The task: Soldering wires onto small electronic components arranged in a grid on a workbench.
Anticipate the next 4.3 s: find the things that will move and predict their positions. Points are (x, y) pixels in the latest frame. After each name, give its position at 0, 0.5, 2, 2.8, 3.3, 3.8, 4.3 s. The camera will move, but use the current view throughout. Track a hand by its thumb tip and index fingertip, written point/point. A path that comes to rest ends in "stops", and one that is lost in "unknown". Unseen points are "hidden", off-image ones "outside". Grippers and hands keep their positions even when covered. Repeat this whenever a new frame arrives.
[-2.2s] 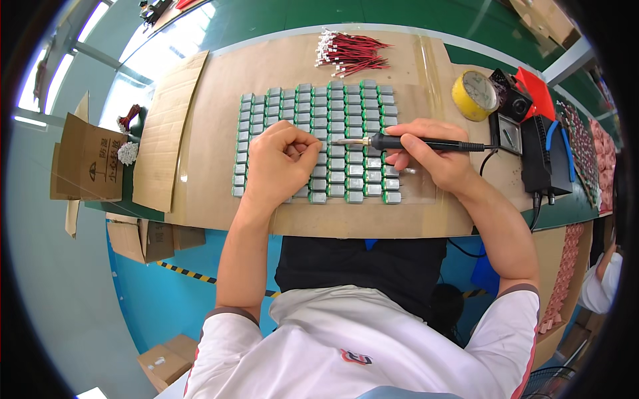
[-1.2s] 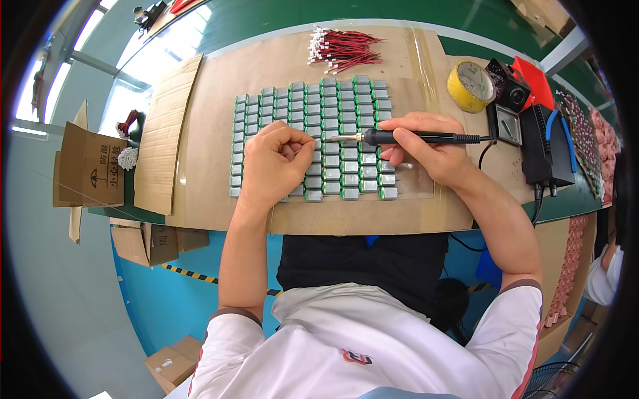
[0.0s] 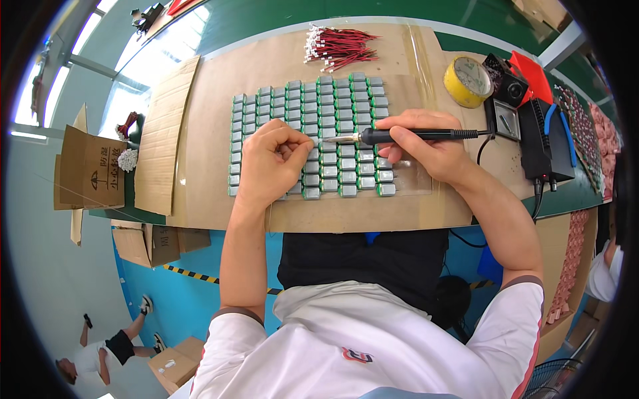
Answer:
black soldering iron: (399, 136) hidden (409, 126) (400, 136) stops
thin solder wire: (313, 141) (315, 140) (303, 130) (308, 141) stops
left hand: (305, 145)/(305, 145) (307, 144)/(307, 143) (296, 135)/(290, 139) (302, 145)/(299, 147) (303, 144)/(299, 146) (305, 145)/(301, 147) (304, 149)/(298, 154)

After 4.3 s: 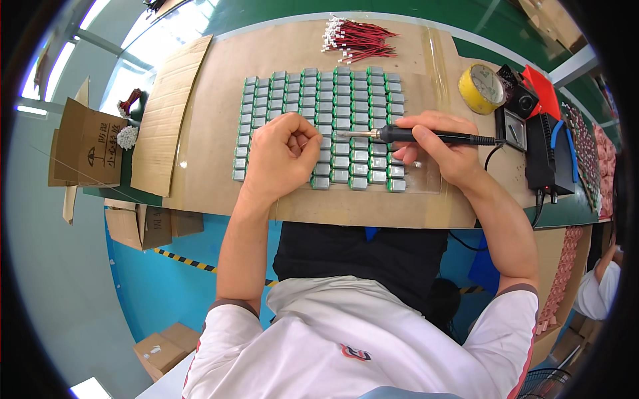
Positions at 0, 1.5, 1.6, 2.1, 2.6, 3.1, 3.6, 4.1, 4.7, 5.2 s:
black soldering iron: (414, 136) (413, 139) (415, 138) (416, 136) (423, 138) (417, 148) stops
thin solder wire: (321, 134) (328, 138) (329, 137) (327, 135) (308, 125) (318, 139) stops
left hand: (315, 138)/(309, 142) (320, 141)/(317, 140) (322, 141)/(318, 140) (319, 139)/(315, 139) (309, 125)/(303, 124) (311, 144)/(308, 147) stops
right hand: (417, 130)/(399, 124) (413, 134)/(399, 130) (413, 134)/(399, 130) (414, 131)/(399, 126) (424, 133)/(404, 124) (415, 144)/(400, 135) (414, 145)/(398, 137) stops

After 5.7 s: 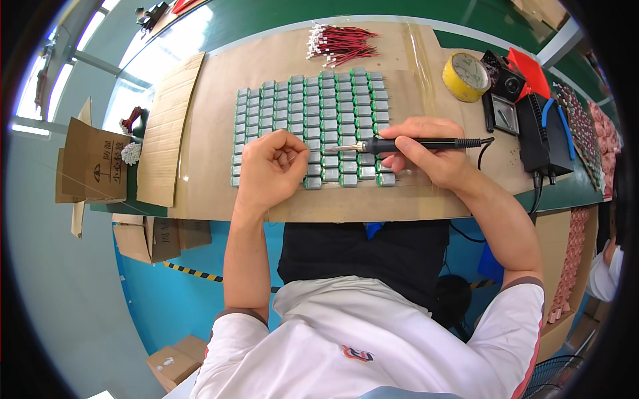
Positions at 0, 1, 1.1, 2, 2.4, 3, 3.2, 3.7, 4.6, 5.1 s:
thin solder wire: (310, 149) (315, 151) (315, 151) (311, 137) (299, 140) (309, 156) stops
left hand: (303, 154)/(301, 155) (305, 156)/(305, 156) (306, 156)/(305, 155) (304, 141)/(303, 136) (291, 143)/(288, 143) (302, 160)/(301, 161) (303, 160)/(301, 160) (303, 161)/(303, 161) (306, 160)/(305, 158) (304, 159)/(304, 155)

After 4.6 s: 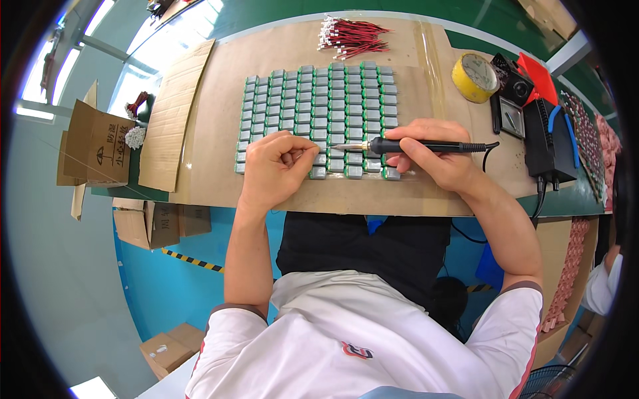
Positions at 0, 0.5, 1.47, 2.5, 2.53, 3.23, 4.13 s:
thin solder wire: (319, 147) (318, 144) (317, 152) (321, 154) (321, 154) (313, 146) (312, 168)
left hand: (312, 150)/(311, 148) (310, 149)/(310, 145) (309, 157)/(308, 157) (311, 157)/(312, 156) (312, 157)/(312, 156) (306, 151)/(305, 144) (308, 172)/(302, 178)

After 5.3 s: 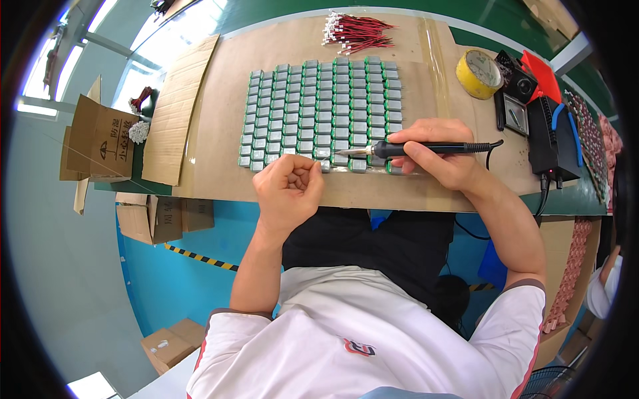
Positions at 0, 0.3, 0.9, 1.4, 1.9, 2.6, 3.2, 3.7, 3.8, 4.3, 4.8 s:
black soldering iron: (411, 149) (412, 149) (413, 148) (411, 154) (410, 153) (412, 148) (410, 147) (411, 147) (411, 148) (415, 142) (444, 57)
thin solder wire: (321, 161) (321, 160) (319, 164) (322, 167) (323, 167) (317, 153) (320, 157) (320, 158) (321, 158) (314, 153) (356, 158)
left hand: (318, 164)/(310, 171) (318, 164)/(311, 170) (316, 168)/(308, 176) (319, 171)/(311, 178) (320, 166)/(312, 175) (314, 160)/(311, 163) (317, 163)/(312, 167) (317, 162)/(312, 165) (318, 162)/(312, 165) (308, 159)/(306, 160) (334, 175)/(354, 161)
right hand: (408, 147)/(393, 142) (408, 147)/(393, 142) (410, 145)/(396, 141) (411, 151)/(394, 147) (409, 151)/(393, 146) (410, 145)/(395, 141) (408, 145)/(394, 140) (408, 146)/(393, 142) (407, 145)/(392, 141) (413, 140)/(397, 133) (427, 64)/(412, 44)

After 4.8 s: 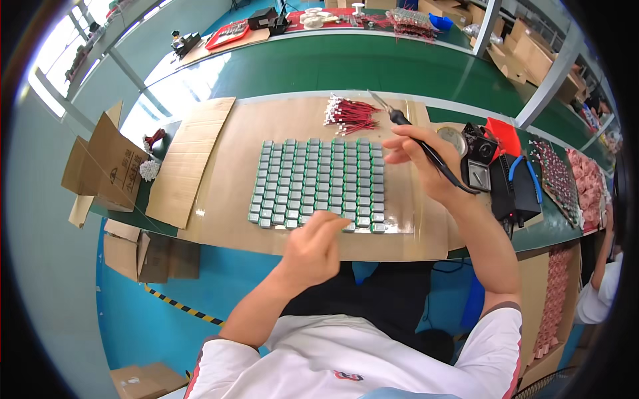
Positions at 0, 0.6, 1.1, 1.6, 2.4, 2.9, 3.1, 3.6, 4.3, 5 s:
black soldering iron: (417, 140) (402, 142) (396, 149) (394, 151) (390, 153) (398, 147) (383, 161) (388, 154) (419, 124) (406, 145)
thin solder wire: (348, 219) (385, 218) (389, 220) (390, 220) (386, 221) (376, 192) (374, 170) (374, 168) (329, 119) (327, 144)
left hand: (330, 233)/(346, 222) (377, 242)/(385, 223) (375, 245)/(385, 221) (375, 246)/(384, 221) (370, 250)/(379, 226) (377, 196)/(361, 205) (376, 174)/(358, 194) (369, 173)/(352, 177) (327, 123)/(322, 125) (322, 146)/(317, 147)
right hand: (405, 146)/(395, 130) (395, 146)/(389, 139) (393, 159)/(383, 149) (391, 160)/(382, 152) (390, 160)/(380, 153) (387, 162)/(382, 149) (374, 178)/(370, 161) (379, 170)/(379, 160) (412, 126)/(407, 108) (405, 141)/(392, 136)

